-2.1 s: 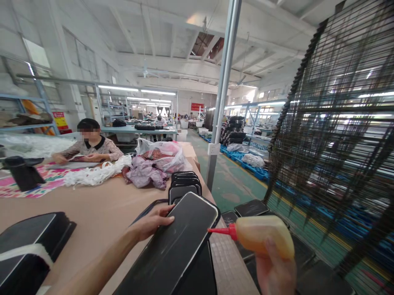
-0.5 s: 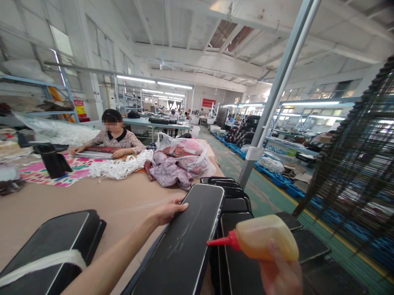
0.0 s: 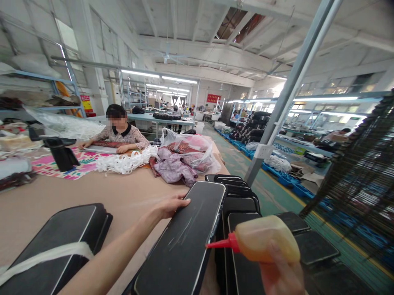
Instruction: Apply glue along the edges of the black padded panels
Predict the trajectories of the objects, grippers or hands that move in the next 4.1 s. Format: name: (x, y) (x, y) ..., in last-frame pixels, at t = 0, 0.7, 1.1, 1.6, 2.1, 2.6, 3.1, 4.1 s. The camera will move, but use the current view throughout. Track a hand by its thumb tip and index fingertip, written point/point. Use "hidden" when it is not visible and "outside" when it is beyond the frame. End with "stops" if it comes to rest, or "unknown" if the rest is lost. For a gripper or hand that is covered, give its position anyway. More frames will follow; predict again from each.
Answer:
glue squeeze bottle with red nozzle: (263, 239) (265, 251) (263, 257) (260, 261) (264, 257) (246, 219) (250, 221) (335, 241)
black padded panel with scuff marks: (187, 239) (185, 243) (186, 241) (186, 236) (184, 233) (186, 235) (190, 234) (196, 227)
left hand: (194, 203)/(196, 199) (195, 201)/(196, 199) (193, 200)/(193, 199) (191, 199)/(190, 199) (187, 197)/(186, 196) (185, 207)/(192, 198) (188, 207)/(196, 195) (186, 206)/(191, 191)
right hand: (269, 242)/(272, 229) (271, 254)/(273, 238) (270, 260)/(271, 243) (267, 263)/(268, 246) (275, 256)/(269, 240) (253, 223)/(255, 216) (257, 227)/(260, 219) (355, 242)/(342, 226)

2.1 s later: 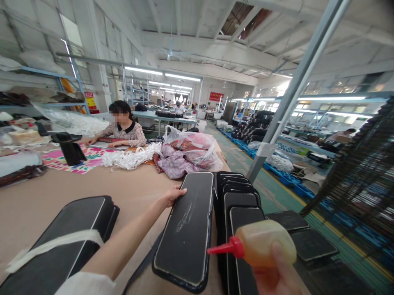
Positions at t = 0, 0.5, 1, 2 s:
glue squeeze bottle with red nozzle: (263, 244) (248, 211) (251, 213) (329, 230)
black padded panel with scuff marks: (188, 223) (190, 225) (194, 223) (200, 217)
left hand: (192, 191)/(190, 190) (190, 199)/(196, 192) (193, 199)/(200, 189) (191, 198)/(195, 184)
right hand: (273, 242)/(268, 230) (254, 214)/(256, 208) (257, 218)/(260, 211) (347, 229)/(337, 217)

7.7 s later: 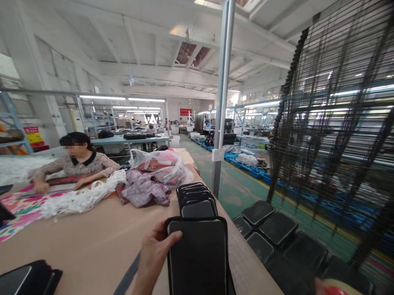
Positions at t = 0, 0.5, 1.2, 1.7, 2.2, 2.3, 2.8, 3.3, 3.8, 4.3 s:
glue squeeze bottle with red nozzle: hidden hidden (313, 288) outside outside (278, 293) (280, 266) (268, 250) (265, 256) (268, 266)
black padded panel with white edge: (198, 261) (209, 286) outside outside outside outside outside outside outside outside
left hand: (182, 232)/(178, 222) (190, 263)/(196, 254) outside outside outside outside outside (183, 273)/(183, 284) (180, 267)/(184, 274) (178, 262)/(181, 271)

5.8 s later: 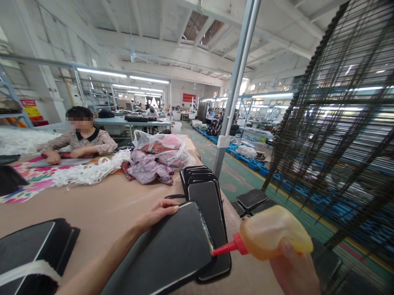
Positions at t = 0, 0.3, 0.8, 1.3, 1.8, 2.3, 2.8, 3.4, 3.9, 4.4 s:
glue squeeze bottle with red nozzle: (272, 234) (274, 235) (269, 229) (260, 221) (253, 219) (251, 221) (252, 224) (257, 225) (256, 228) (252, 232)
black padded panel with white edge: (165, 254) (170, 242) (178, 234) (178, 238) (174, 241) (175, 243) (175, 245) (180, 239) (177, 238) (177, 234)
left hand: (181, 209)/(182, 214) (178, 205)/(178, 210) (177, 203)/(176, 209) (175, 204)/(172, 211) (174, 204)/(172, 210) (176, 203)/(173, 207) (179, 199)/(175, 204) (184, 190)/(178, 194) (183, 186)/(177, 190) (180, 185)/(176, 188)
right hand: (279, 238)/(277, 216) (278, 238)/(281, 222) (273, 231)/(279, 216) (265, 224)/(271, 211) (259, 221)/(264, 211) (256, 222)/(260, 211) (257, 225)/(260, 211) (262, 226)/(264, 213) (262, 228)/(261, 212) (259, 233)/(259, 220)

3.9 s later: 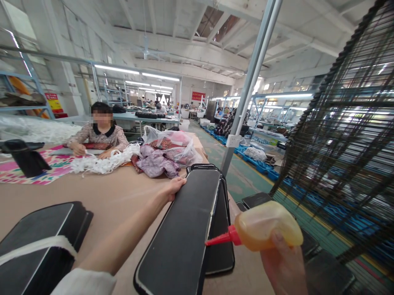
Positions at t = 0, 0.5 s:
right hand: (272, 227)/(272, 212) (269, 232)/(269, 219)

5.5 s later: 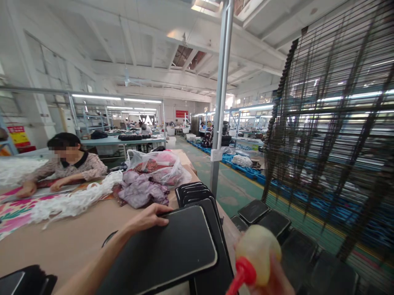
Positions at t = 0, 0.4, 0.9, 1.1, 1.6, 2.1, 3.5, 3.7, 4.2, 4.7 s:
glue squeeze bottle with red nozzle: (257, 254) (263, 222) (259, 228) (259, 231) (259, 240) (264, 245) (260, 250) (258, 250) (251, 251) (247, 253)
black padded panel with white edge: (161, 252) (154, 275) (147, 281) (145, 282) (140, 284) (144, 281) (160, 272) (160, 272) (164, 271) (166, 267)
left hand: (169, 225)/(179, 218) (163, 241)/(174, 238) (159, 245)/(176, 237) (158, 245)/(174, 238) (153, 243)/(169, 237) (153, 243)/(168, 233) (160, 241)/(170, 232) (161, 240)/(171, 232) (164, 238)/(172, 230) (167, 232)/(175, 226)
right hand: (276, 245)/(256, 239) (273, 221)/(268, 212) (267, 229)/(263, 218) (268, 233)/(261, 216) (269, 242)/(261, 232) (271, 249)/(266, 227) (263, 253)/(271, 242) (260, 251)/(268, 238) (255, 254)/(261, 238) (250, 255)/(256, 242)

